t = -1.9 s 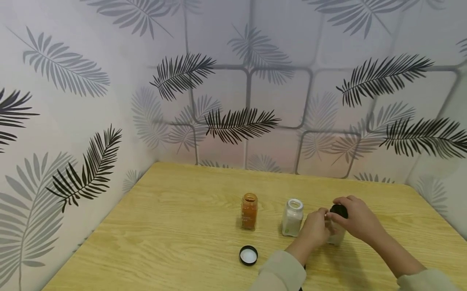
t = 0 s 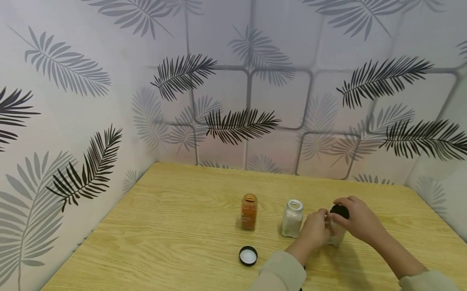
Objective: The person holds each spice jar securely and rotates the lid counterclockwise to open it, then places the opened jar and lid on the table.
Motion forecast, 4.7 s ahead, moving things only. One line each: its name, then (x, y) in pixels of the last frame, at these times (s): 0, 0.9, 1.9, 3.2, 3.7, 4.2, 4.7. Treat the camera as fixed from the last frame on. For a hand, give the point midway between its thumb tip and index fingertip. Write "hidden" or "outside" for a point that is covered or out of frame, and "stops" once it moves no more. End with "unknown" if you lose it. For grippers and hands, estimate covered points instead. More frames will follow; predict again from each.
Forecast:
black screw-top jar lid: (339, 212) (339, 212) (339, 212) (340, 211) (339, 211) (342, 210) (350, 208)

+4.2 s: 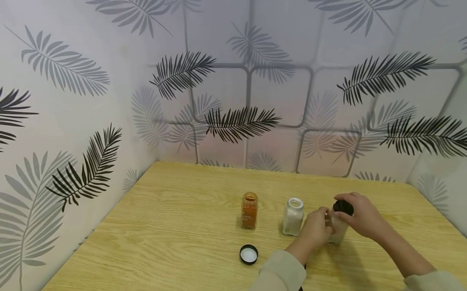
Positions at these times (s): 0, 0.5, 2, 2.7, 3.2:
black screw-top jar lid: (343, 208) (350, 206) (347, 254) (340, 269) (339, 269)
right hand: (327, 202) (333, 199) (336, 247) (331, 259) (329, 259)

